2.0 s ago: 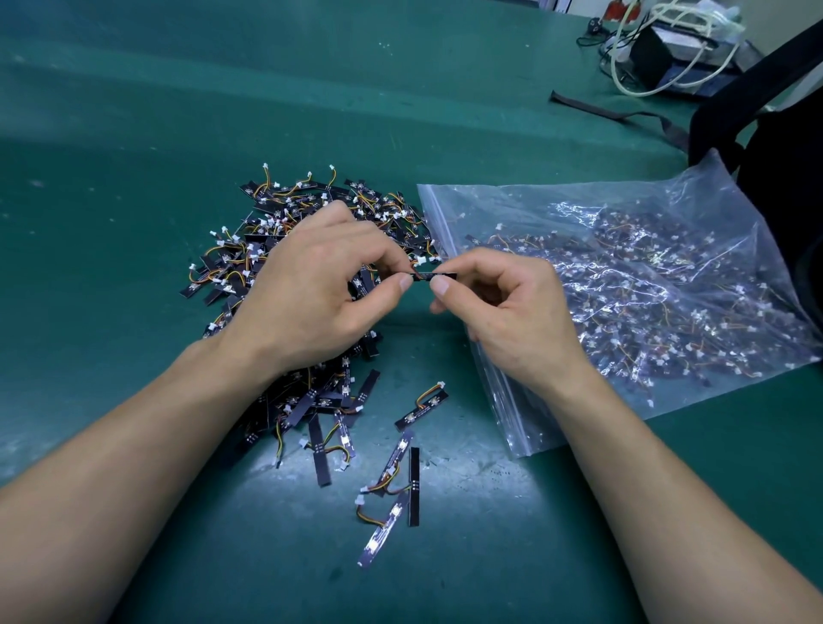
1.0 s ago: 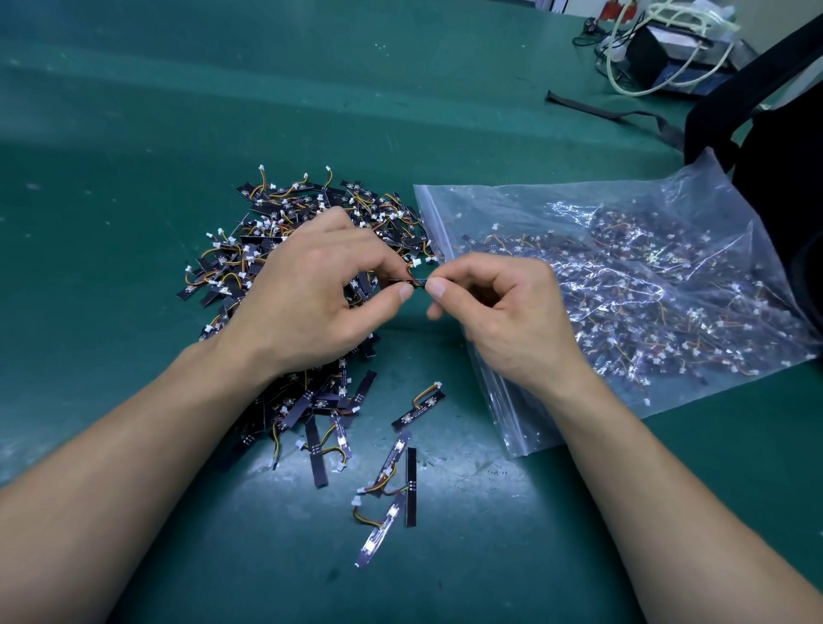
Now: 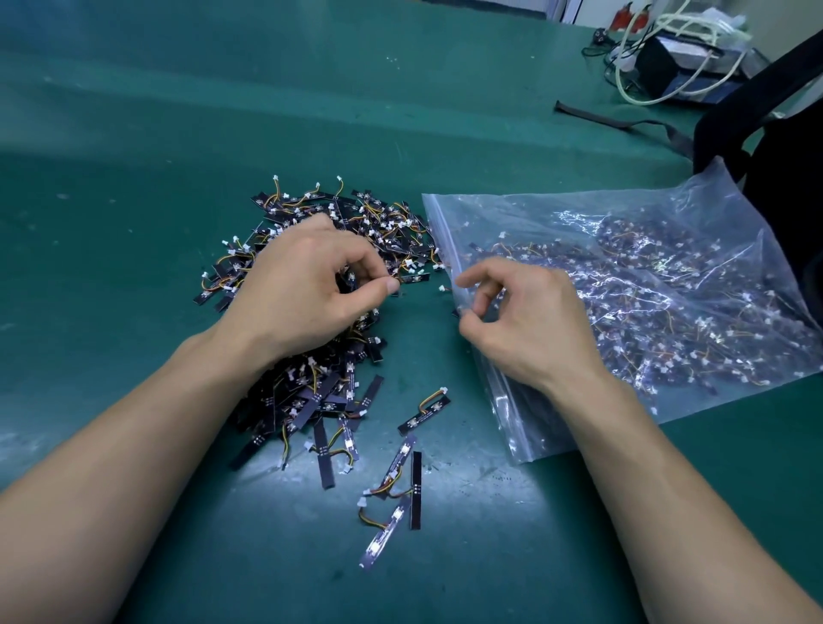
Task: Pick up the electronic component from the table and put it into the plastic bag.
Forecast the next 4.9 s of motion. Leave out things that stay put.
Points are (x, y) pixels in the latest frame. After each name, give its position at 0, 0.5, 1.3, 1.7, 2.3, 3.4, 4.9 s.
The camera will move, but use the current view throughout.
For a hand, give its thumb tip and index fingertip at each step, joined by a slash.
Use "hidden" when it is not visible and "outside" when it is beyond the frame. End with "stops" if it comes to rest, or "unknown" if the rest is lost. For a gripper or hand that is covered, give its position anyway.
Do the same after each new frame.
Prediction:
black LED strip with wire connector: (397, 280) (450, 258) (480, 266) hidden hidden hidden hidden
clear zip bag of components: (625, 308) (646, 306) (642, 304) (623, 305) stops
left hand: (395, 280)/(383, 285) (451, 254)/(427, 270) (474, 257)/(466, 266) (382, 260)/(379, 265) (386, 311)/(387, 291) (395, 300)/(379, 264) (408, 274)/(404, 281)
right hand: (470, 310)/(457, 283) (512, 259)/(510, 230) (505, 261)/(510, 242) (477, 300)/(472, 286) (460, 295)/(466, 290) (458, 293)/(460, 288) (434, 289)/(429, 303)

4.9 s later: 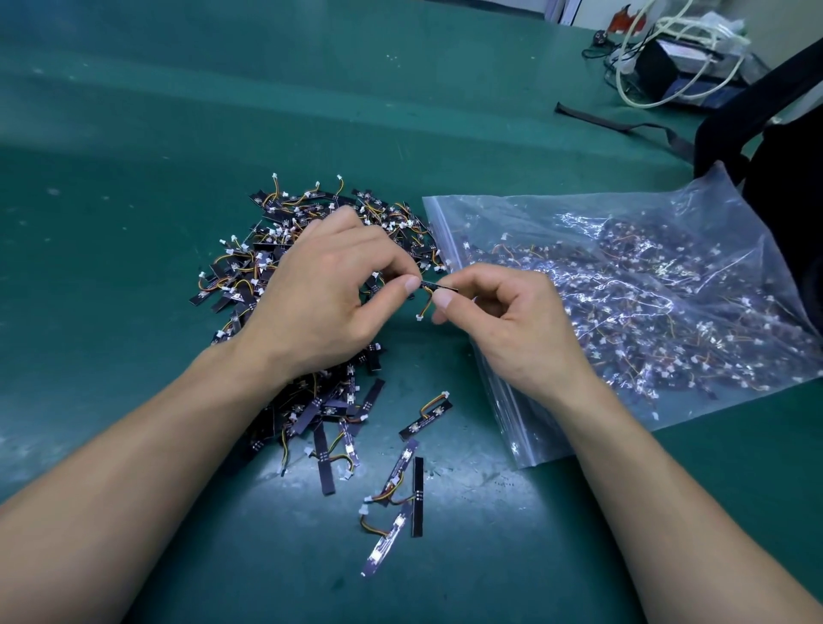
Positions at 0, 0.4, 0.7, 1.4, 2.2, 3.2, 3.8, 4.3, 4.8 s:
right hand: (438, 292)/(433, 307) (444, 290)/(440, 306) (443, 288)/(440, 297) (443, 288)/(434, 294) (436, 290)/(438, 286) (441, 287)/(438, 295) (443, 288)/(437, 293) (446, 285)/(439, 296) (447, 285)/(440, 298)

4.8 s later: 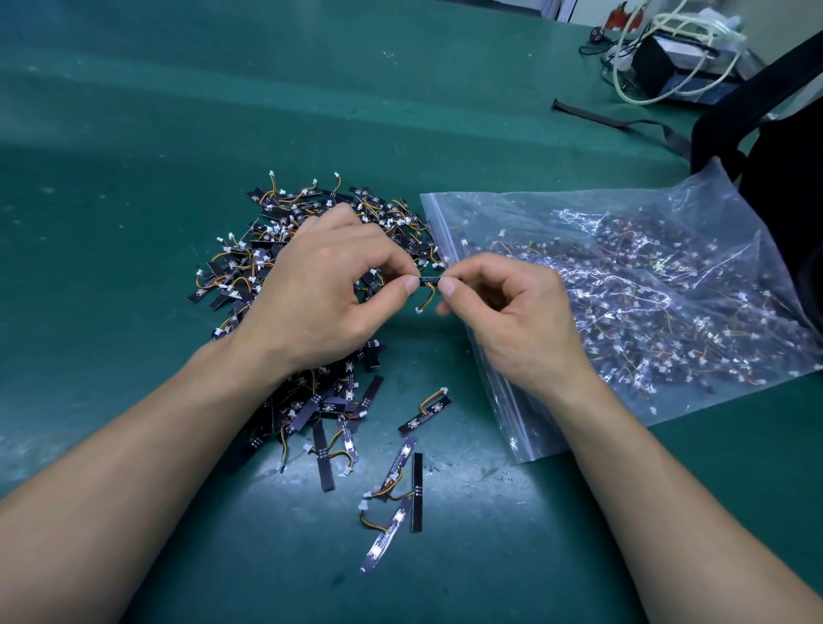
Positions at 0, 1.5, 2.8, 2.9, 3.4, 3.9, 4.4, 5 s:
black LED strip with wire connector: (428, 279) (429, 278) (402, 247) (413, 253) (505, 273) hidden hidden hidden
clear zip bag of components: (622, 306) (622, 306) (642, 307) (648, 306) (657, 305) (625, 306) stops
left hand: (410, 277)/(406, 281) (410, 278)/(409, 276) (393, 237)/(384, 254) (403, 243)/(395, 259) (500, 264)/(477, 278) (397, 284)/(391, 290) (399, 350)/(396, 325) (361, 240)/(369, 224)
right hand: (445, 281)/(438, 294) (445, 280)/(442, 291) (506, 269)/(495, 257) (519, 259)/(509, 242) (528, 250)/(522, 224) (470, 284)/(467, 286) stops

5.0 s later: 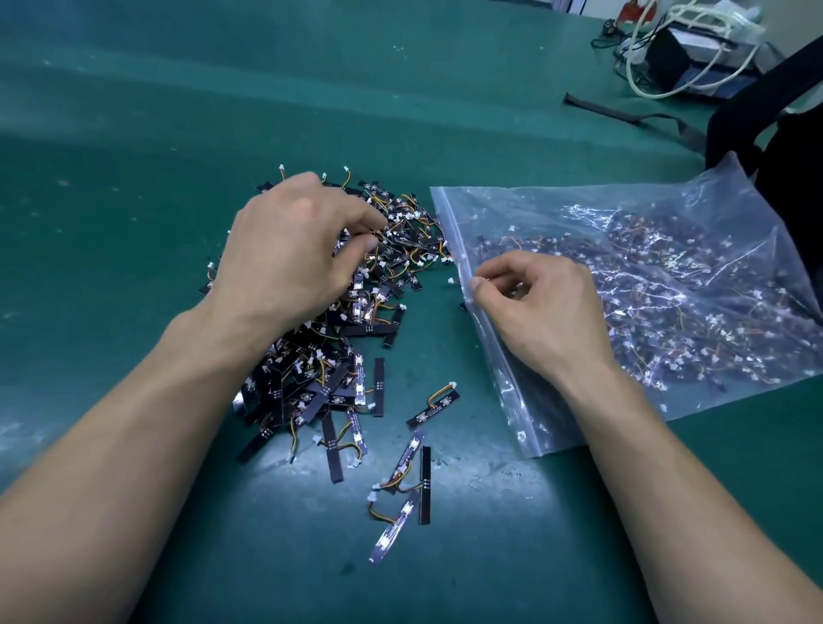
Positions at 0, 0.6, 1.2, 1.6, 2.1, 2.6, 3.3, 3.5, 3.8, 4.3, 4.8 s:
black LED strip with wire connector: (381, 235) (440, 275) stops
left hand: (371, 233)/(379, 217) (428, 268)/(429, 256) (430, 265)/(425, 275) (427, 270)/(422, 278) (425, 270)/(424, 276) (425, 269)/(424, 274) (427, 268)/(425, 270) (424, 266)/(422, 273) (423, 260)/(419, 269) (423, 263)/(421, 270) (425, 266)/(426, 267)
right hand: (476, 278)/(476, 281) (454, 279)/(455, 293) (456, 274)/(452, 292) (456, 277)/(452, 291) (455, 279)/(453, 292) (454, 281)/(452, 291) (458, 281)/(454, 290) (455, 281)/(453, 289) (454, 274)/(450, 276) (455, 275)/(450, 283) (455, 277)/(451, 288)

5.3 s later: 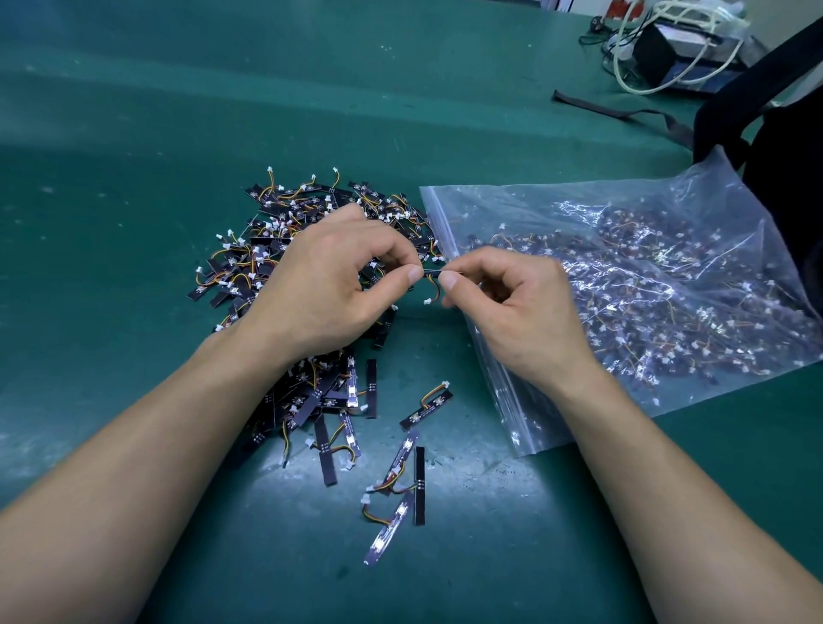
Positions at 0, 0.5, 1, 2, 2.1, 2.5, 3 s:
black LED strip with wire connector: (431, 272) (431, 271) (431, 274) (432, 274) (432, 274) (418, 257) (413, 257)
clear zip bag of components: (622, 299) (622, 299) (622, 299) (622, 299) (622, 299) (622, 299) (645, 299)
right hand: (443, 274)/(438, 283) (444, 272)/(437, 274) (446, 275)/(439, 283) (447, 274)/(443, 288) (445, 273)/(442, 289) (450, 301)/(459, 270) (502, 262)/(489, 245)

